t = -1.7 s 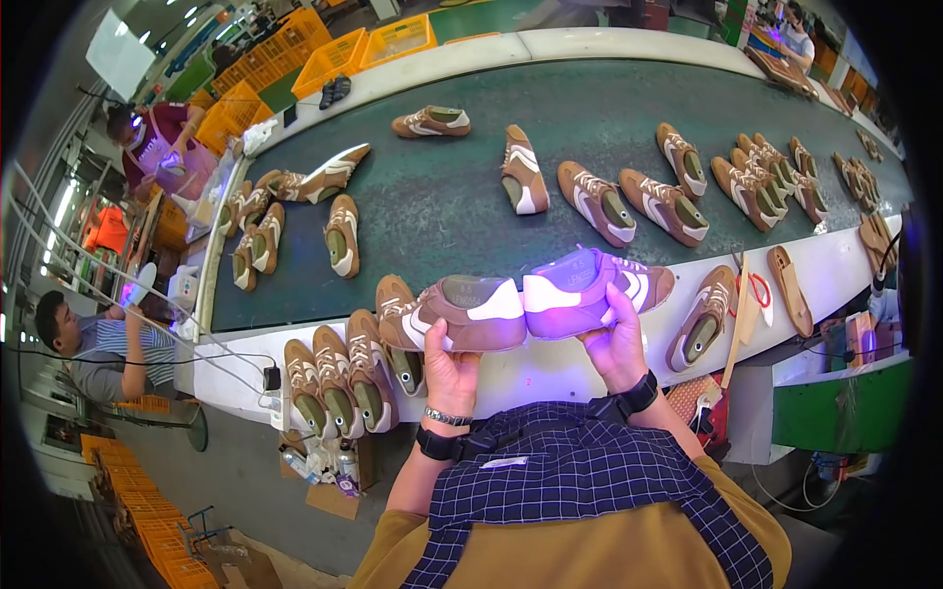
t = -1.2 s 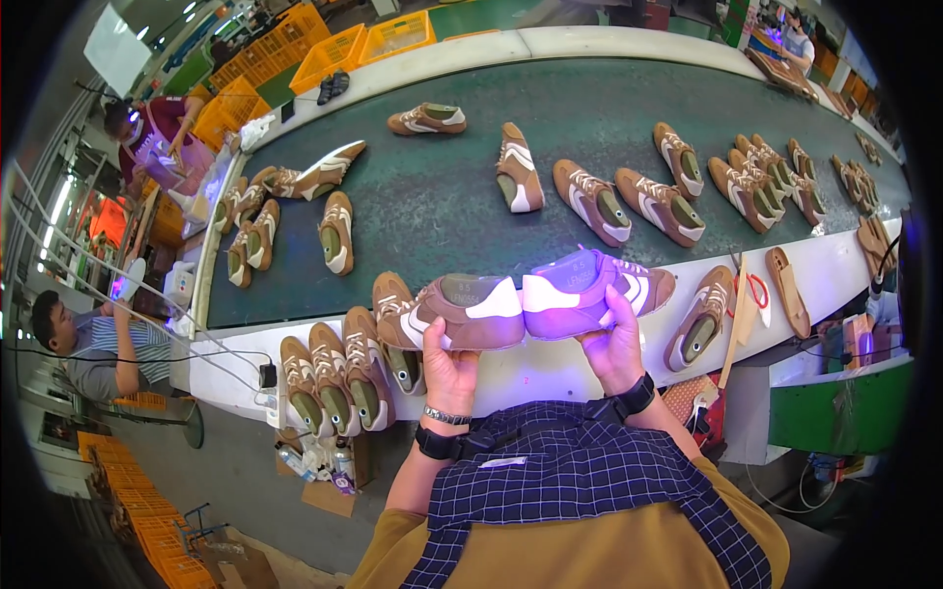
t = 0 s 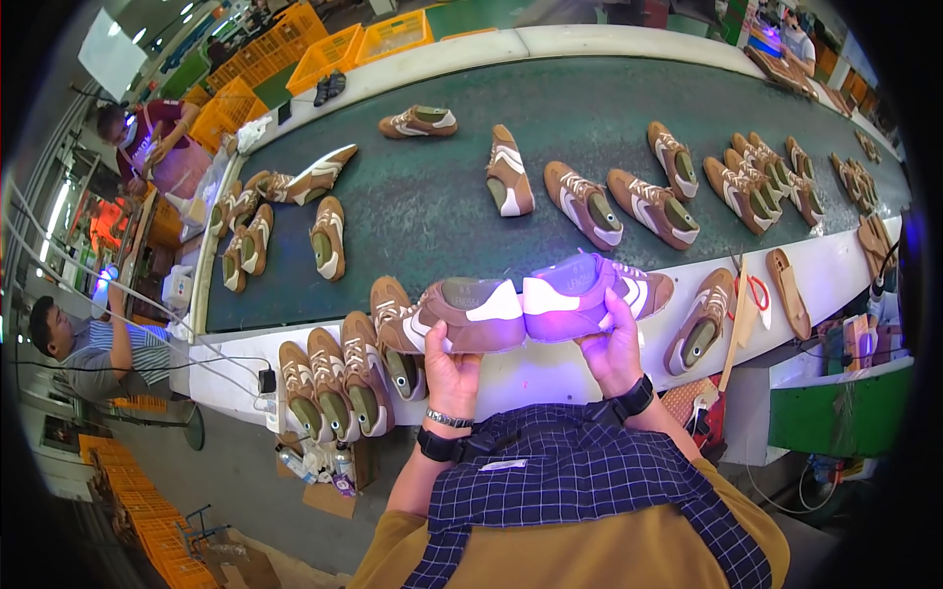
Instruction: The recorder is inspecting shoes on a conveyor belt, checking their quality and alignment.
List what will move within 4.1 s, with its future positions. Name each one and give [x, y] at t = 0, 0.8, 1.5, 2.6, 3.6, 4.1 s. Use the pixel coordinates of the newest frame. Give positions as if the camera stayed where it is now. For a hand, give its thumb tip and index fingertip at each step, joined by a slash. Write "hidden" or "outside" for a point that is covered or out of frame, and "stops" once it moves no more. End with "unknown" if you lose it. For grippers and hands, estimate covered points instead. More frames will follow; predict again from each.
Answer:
brown and white sneaker: [458, 317] [456, 315] [435, 318] [493, 329] [521, 337] [501, 326]
brown and white sneaker: [594, 297] [597, 298] [600, 298] [639, 321] stops
brown and white sneaker: [508, 172] [508, 172] [508, 172] [508, 172] [484, 187] [553, 245]
left hand: [441, 322]/[447, 308] [439, 320]/[447, 305] [428, 326]/[426, 305] [475, 333]/[498, 326] [512, 352]/[522, 347] [484, 327]/[507, 322]

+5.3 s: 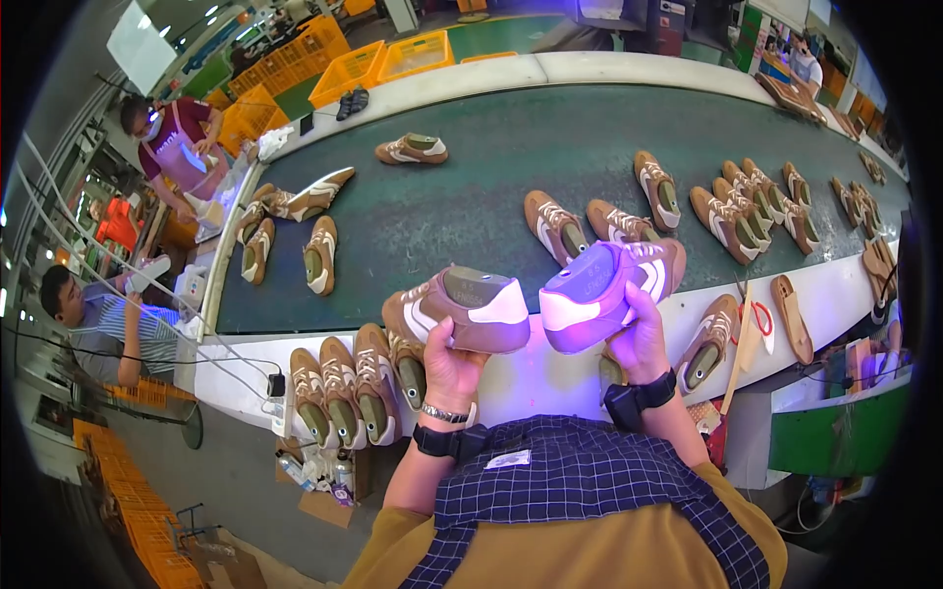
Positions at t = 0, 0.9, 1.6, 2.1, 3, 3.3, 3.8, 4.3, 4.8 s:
brown and white sneaker: [460, 311] [469, 302] [473, 299] [473, 300] [471, 299] [508, 304] [512, 317] [512, 360] [512, 367]
brown and white sneaker: [610, 292] [605, 294] [608, 292] [610, 291] [614, 283] [593, 307] [584, 349] stops
left hand: [447, 320]/[461, 297] [459, 311]/[472, 298] [463, 311]/[474, 297] [463, 310]/[479, 298] [463, 311]/[475, 295] [478, 310]/[506, 294] [479, 326]/[516, 311] [497, 358]/[516, 353] [384, 390]/[358, 384]

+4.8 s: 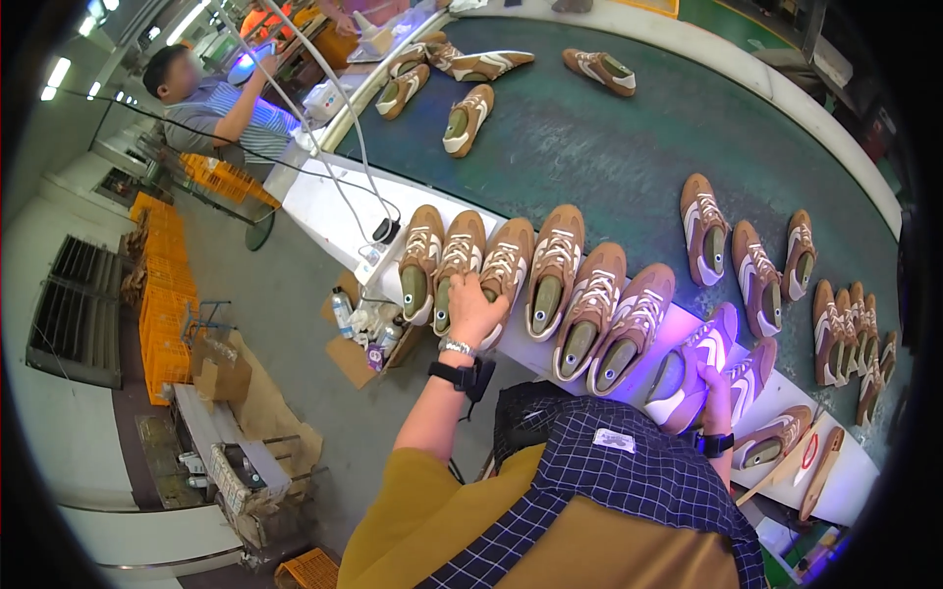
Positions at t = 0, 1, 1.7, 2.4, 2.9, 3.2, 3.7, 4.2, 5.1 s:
brown and white sneaker: [693, 368] [701, 354] [736, 327] [741, 333] [740, 333] [738, 337] [740, 341] [714, 351] [676, 98]
brown and white sneaker: [502, 274] [508, 294] [609, 262] [631, 259] [631, 260] [627, 259] [622, 264] [563, 154] [493, 109]
brown and white sneaker: [703, 228] [703, 228] [703, 228] [703, 228] [703, 228] [703, 228] [703, 228] [703, 228] [685, 219]
left hand: [500, 296]/[476, 277] [494, 299]/[507, 292] [603, 260]/[608, 245] [630, 261]/[634, 245] [630, 263]/[636, 247] [633, 265]/[635, 246] [636, 272]/[639, 252] [551, 162]/[558, 165] [604, 288]/[612, 287]
right hand: [703, 366]/[698, 356] [719, 353]/[709, 338] [769, 344]/[769, 315] [772, 348]/[768, 323] [767, 350]/[764, 324] [764, 351]/[763, 326] [765, 356]/[766, 330] [748, 355]/[712, 336] [692, 226]/[695, 224]

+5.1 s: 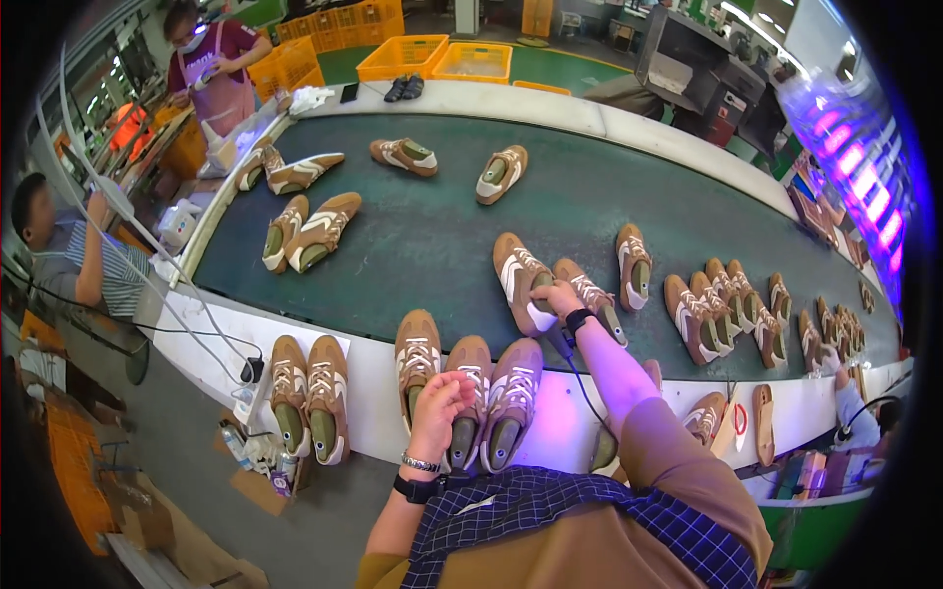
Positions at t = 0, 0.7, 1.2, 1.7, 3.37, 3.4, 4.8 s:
brown and white sneaker: [525, 284] [542, 385] [506, 376] [539, 360] [509, 389] [510, 389] [517, 374]
brown and white sneaker: [634, 265] [634, 265] [620, 262] [682, 306] [633, 402] [633, 402] [635, 393]
left hand: [453, 382]/[462, 377] [504, 376]/[522, 368] [487, 355]/[497, 351] [505, 348]/[529, 341] [477, 385]/[485, 362] [478, 384]/[486, 362] [485, 373]/[491, 352]
right hand: [531, 289]/[536, 285] [626, 304]/[636, 293] [612, 277]/[627, 280] [688, 347]/[675, 313] [656, 400]/[646, 378] [656, 400]/[646, 378] [653, 391]/[642, 370]

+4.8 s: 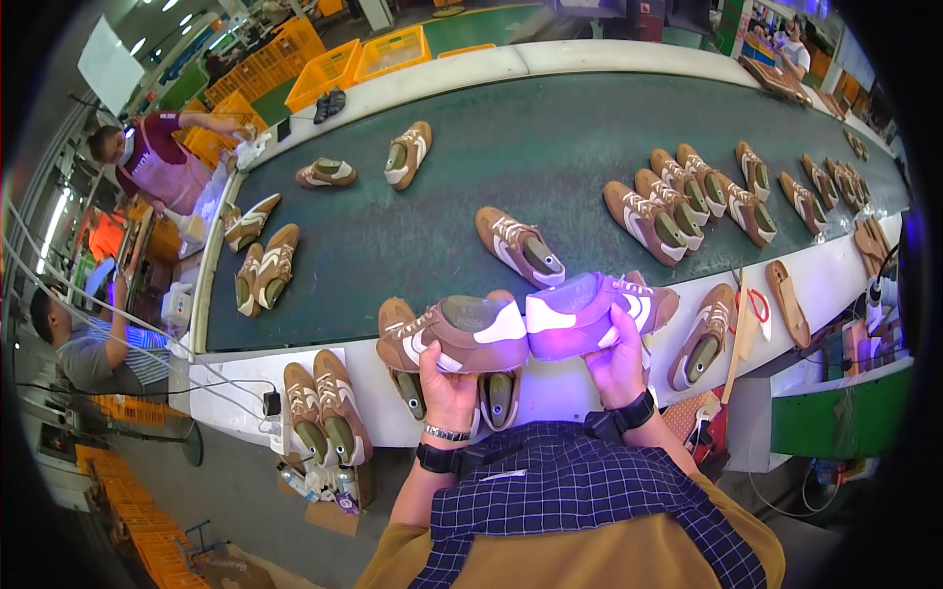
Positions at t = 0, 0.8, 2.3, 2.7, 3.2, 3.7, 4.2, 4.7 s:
brown and white sneaker: [457, 334] [456, 330] [466, 331] [387, 238] [372, 246] stops
brown and white sneaker: [597, 315] [600, 311] [606, 318] [586, 343] [489, 133] [443, 120] stops
brown and white sneaker: [519, 246] [519, 246] [519, 246] [519, 246] [519, 246] [500, 248] [503, 333] [513, 338]
left hand: [434, 342]/[442, 322] [432, 335]/[441, 316] [442, 331]/[451, 312] [369, 254]/[389, 246] [429, 328]/[446, 324] [431, 356]/[446, 351] [477, 325]/[516, 323] [498, 364]/[520, 327]
right hand: [618, 307]/[603, 289] [623, 306]/[612, 286] [629, 314]/[616, 293] [618, 333]/[588, 326] [497, 156]/[506, 164] [505, 250]/[507, 239] [596, 339]/[611, 303] [637, 355]/[626, 341]

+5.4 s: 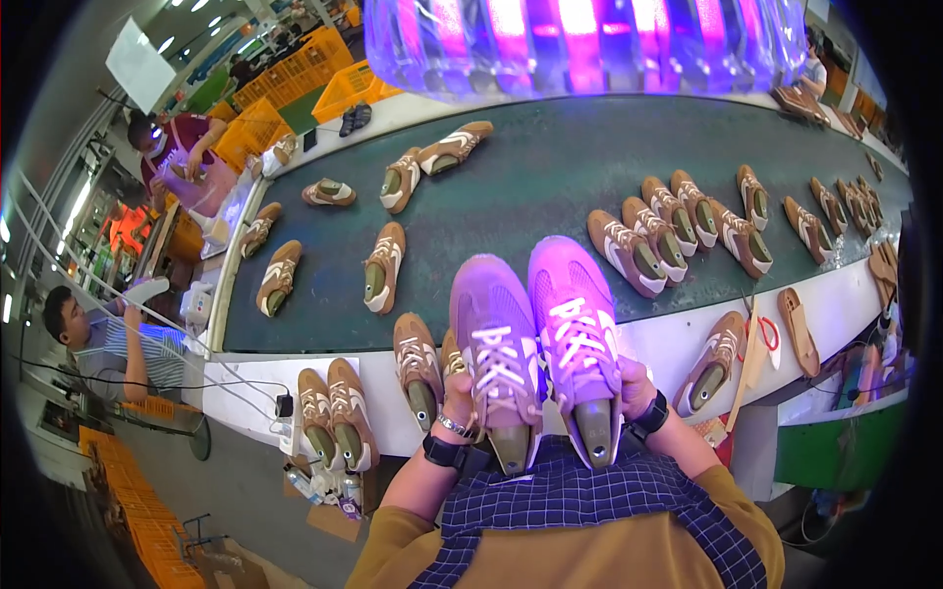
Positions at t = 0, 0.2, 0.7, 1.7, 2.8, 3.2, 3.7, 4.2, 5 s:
brown and white sneaker: [576, 348] [596, 327] [630, 327] [633, 330] [664, 350] [698, 340] stops
brown and white sneaker: [497, 361] [496, 342] [490, 338] [496, 335] [534, 363] [571, 381] [557, 370] [498, 370] [540, 364]
left hand: [459, 386]/[505, 348] [466, 348]/[506, 326] [467, 340]/[479, 323] [468, 339]/[483, 323] [516, 348]/[538, 336] [561, 367]/[574, 365] [542, 365]/[556, 360] [482, 384]/[487, 377] [539, 341]/[541, 336]
right hand: [608, 367]/[568, 348] [625, 328]/[588, 317] [644, 323]/[626, 307] [647, 328]/[630, 314] [674, 354]/[655, 346] [681, 317]/[693, 298] [587, 346]/[586, 320] [666, 283]/[671, 269] [601, 268]/[615, 247]

